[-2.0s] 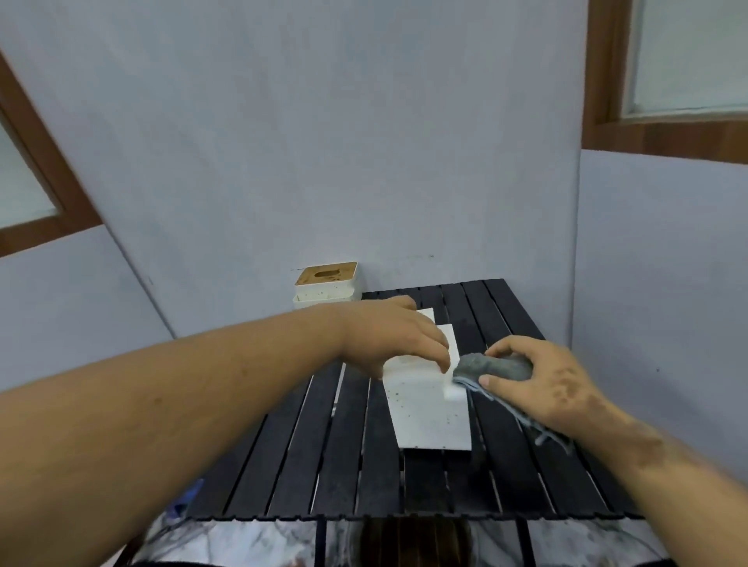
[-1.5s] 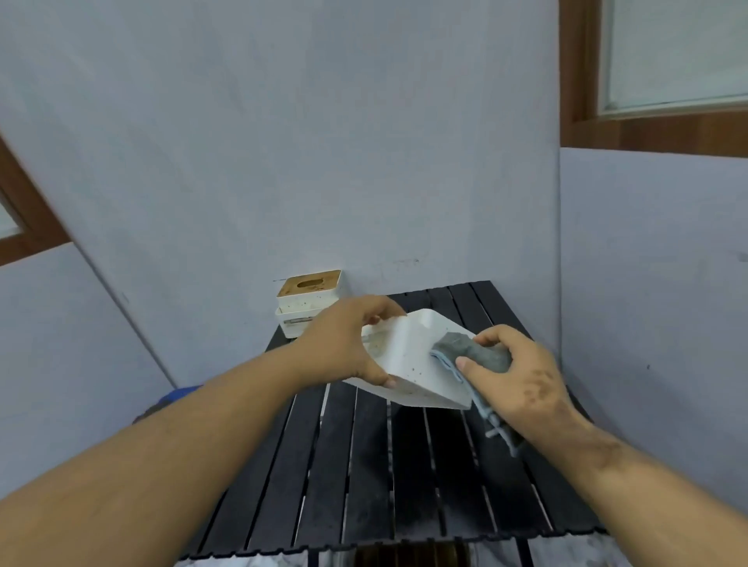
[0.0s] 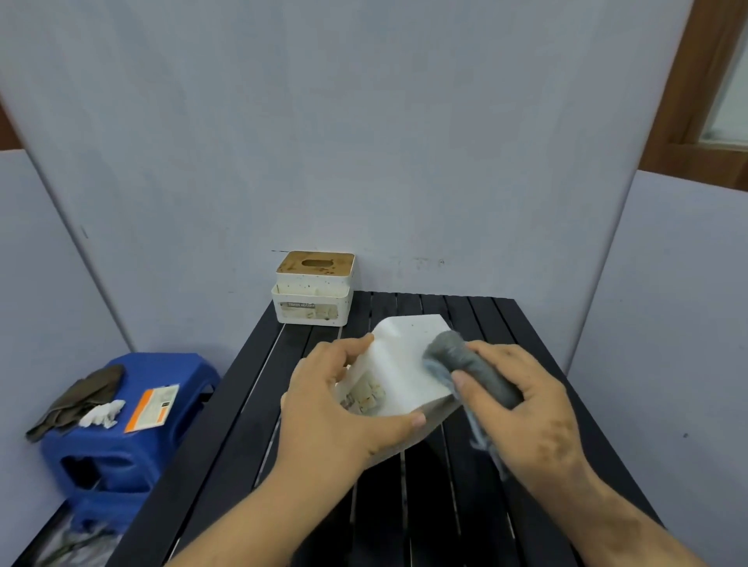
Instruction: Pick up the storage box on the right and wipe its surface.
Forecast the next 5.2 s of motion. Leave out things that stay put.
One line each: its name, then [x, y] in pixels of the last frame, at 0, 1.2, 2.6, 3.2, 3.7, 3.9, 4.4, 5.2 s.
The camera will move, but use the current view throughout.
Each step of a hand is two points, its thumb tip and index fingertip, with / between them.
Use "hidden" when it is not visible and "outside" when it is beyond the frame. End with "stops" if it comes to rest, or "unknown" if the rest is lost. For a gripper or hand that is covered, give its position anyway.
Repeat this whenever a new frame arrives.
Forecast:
white plastic storage box: [400, 380] [385, 385] [384, 372] [392, 373] [392, 383] [393, 377] [402, 376] [397, 383]
grey-blue cleaning cloth: [467, 368] [434, 337] [421, 369] [479, 362] [449, 352] [403, 397] [417, 379] [439, 328]
left hand: [435, 432]/[387, 346] [415, 461]/[376, 362] [411, 451]/[373, 360] [415, 430]/[380, 344] [407, 441]/[369, 355] [413, 454]/[376, 364] [424, 430]/[386, 342] [425, 460]/[396, 358]
right hand: [455, 380]/[457, 345] [420, 343]/[425, 316] [418, 384]/[413, 346] [469, 363]/[468, 335] [438, 360]/[438, 331] [403, 415]/[391, 368] [415, 395]/[409, 355] [432, 336]/[431, 311]

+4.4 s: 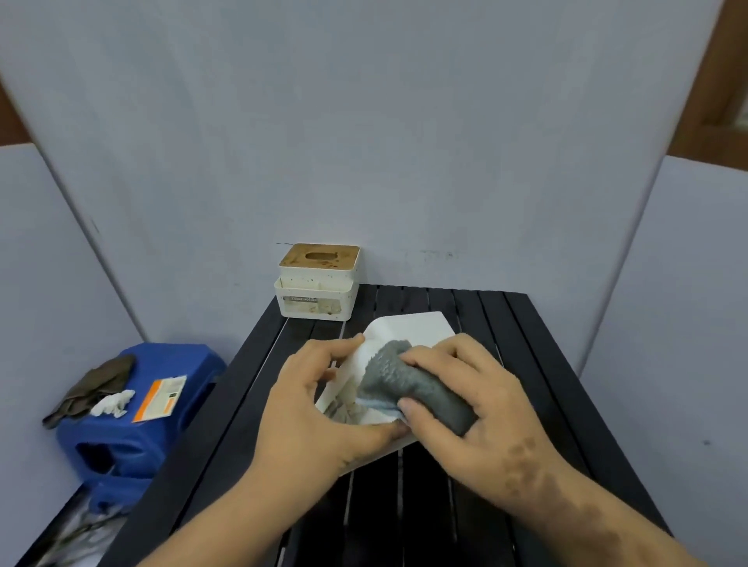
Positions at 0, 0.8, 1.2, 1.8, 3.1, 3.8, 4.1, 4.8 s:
white plastic storage box: [392, 383] [387, 390] [386, 385] [385, 387] [401, 411] [436, 377] [431, 408] [394, 402]
grey-blue cleaning cloth: [409, 386] [436, 330] [451, 340] [406, 409] [542, 410] [561, 397] [546, 385] [418, 383]
left hand: [412, 443]/[377, 346] [413, 473]/[387, 363] [399, 461]/[370, 361] [383, 449]/[359, 364] [458, 395]/[429, 318] [425, 400]/[414, 278] [410, 461]/[377, 326] [407, 459]/[372, 336]
right hand: [406, 403]/[402, 360] [428, 339]/[428, 312] [440, 345]/[445, 320] [407, 427]/[396, 382] [524, 395]/[525, 389] [552, 376]/[553, 375] [536, 366]/[539, 361] [414, 395]/[407, 358]

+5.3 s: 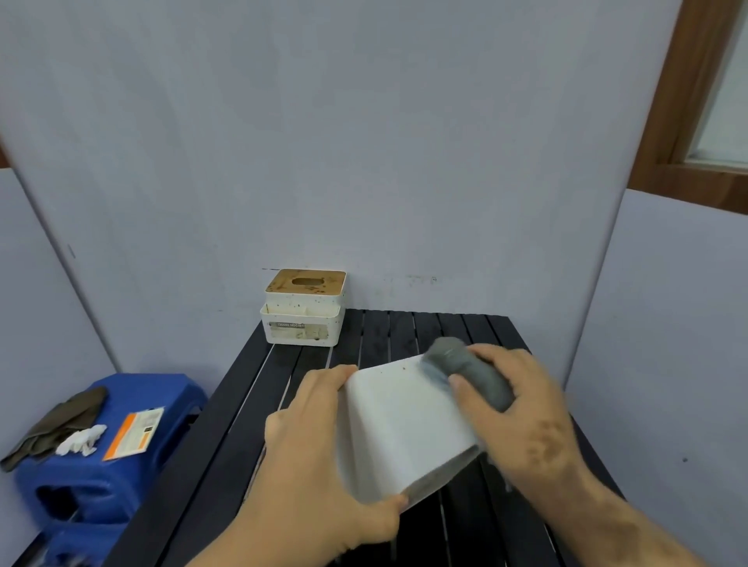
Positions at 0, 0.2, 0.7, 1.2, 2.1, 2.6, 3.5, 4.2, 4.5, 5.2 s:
white plastic storage box: [407, 433] [406, 434] [395, 438] [407, 444] [400, 454] [391, 448] [402, 450] [407, 447] [416, 451] [437, 437]
grey-blue cleaning cloth: [467, 372] [417, 395] [409, 387] [466, 362] [438, 405] [437, 414] [454, 361] [540, 437] [555, 426] [554, 434]
left hand: [413, 512]/[374, 373] [416, 517]/[381, 379] [408, 527]/[380, 389] [408, 545]/[372, 403] [393, 531]/[355, 397] [388, 516]/[347, 398] [404, 537]/[359, 398] [379, 481]/[326, 364] [475, 442]/[432, 337] [423, 466]/[396, 326]
right hand: [454, 373]/[459, 348] [407, 409]/[414, 368] [396, 401]/[398, 361] [449, 366]/[460, 343] [424, 420]/[429, 373] [428, 426]/[428, 384] [439, 367]/[436, 348] [518, 421]/[520, 424] [536, 409]/[543, 417] [537, 416]/[546, 438]

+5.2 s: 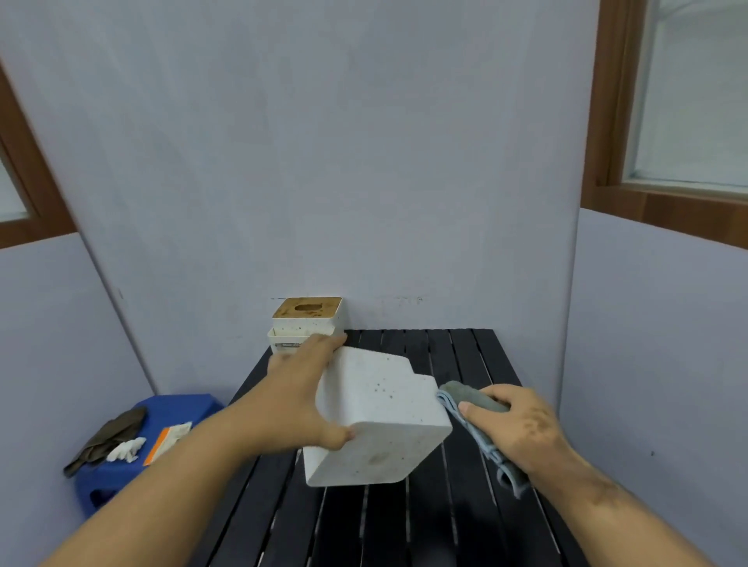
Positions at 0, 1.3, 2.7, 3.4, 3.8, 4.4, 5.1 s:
white plastic storage box: [374, 415] [340, 420] [333, 422] [348, 415] stops
grey-blue cleaning cloth: [477, 415] [395, 378] [339, 401] [413, 366] [426, 366] [359, 395] [409, 368]
left hand: [359, 434]/[347, 334] [361, 485]/[312, 358] [370, 477]/[298, 361] [376, 483]/[304, 359] [379, 481]/[314, 362] [379, 472]/[322, 360] [380, 472]/[323, 366]
right hand: [464, 402]/[471, 418] [382, 385]/[389, 360] [331, 415]/[334, 379] [402, 372]/[405, 359] [414, 371]/[421, 363] [352, 406]/[353, 371] [398, 373]/[395, 363]

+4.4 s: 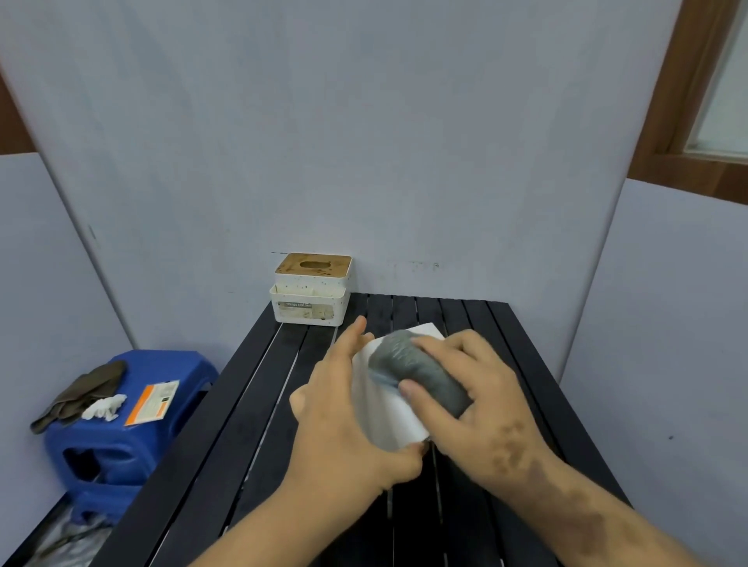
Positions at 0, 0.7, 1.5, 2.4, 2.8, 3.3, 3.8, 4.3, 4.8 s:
white plastic storage box: [403, 392] [411, 391] [387, 396] [393, 398] [392, 400] [401, 396] [388, 429] [389, 415] [407, 420]
grey-blue cleaning cloth: [415, 369] [465, 341] [450, 374] [501, 392] [521, 383] [531, 394] [430, 412] [452, 377] [481, 364]
left hand: [438, 461]/[377, 325] [439, 460]/[383, 333] [383, 449]/[345, 321] [347, 435]/[342, 326] [411, 377]/[398, 303] [395, 399]/[409, 330] [383, 474]/[361, 370] [389, 481]/[370, 376] [394, 490]/[375, 381]
right hand: [407, 383]/[406, 340] [451, 346]/[448, 334] [435, 383]/[435, 348] [482, 385]/[486, 369] [501, 373]/[510, 365] [515, 380]/[521, 372] [418, 436]/[418, 390] [442, 386]/[438, 353] [468, 371]/[473, 344]

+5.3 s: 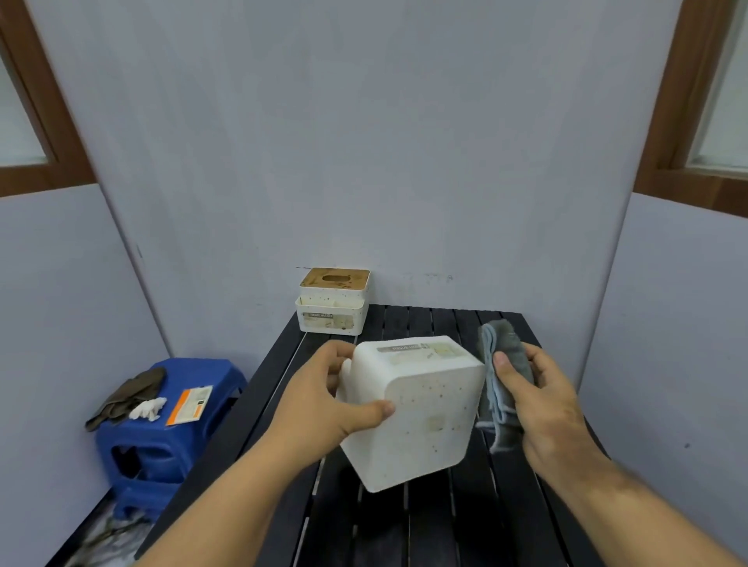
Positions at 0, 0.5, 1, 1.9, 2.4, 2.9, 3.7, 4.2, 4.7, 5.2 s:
grey-blue cleaning cloth: [503, 372] [420, 384] [446, 360] [412, 370] [422, 397] [477, 407] [448, 397] [454, 364] [386, 365] [475, 377]
left hand: [394, 411]/[367, 357] [398, 395]/[373, 378] [385, 386]/[370, 381] [374, 388]/[367, 376] [367, 379]/[365, 385] [365, 377]/[366, 387] [370, 378]/[374, 389] [376, 381]/[380, 388] [380, 386]/[380, 389] [384, 395]/[363, 392]
right hand: [496, 354]/[497, 346] [408, 402]/[418, 365] [438, 364]/[445, 336] [407, 388]/[409, 349] [421, 416]/[418, 378] [472, 416]/[471, 386] [442, 403]/[443, 373] [446, 370]/[459, 340] [386, 379]/[385, 338] [469, 390]/[477, 358]

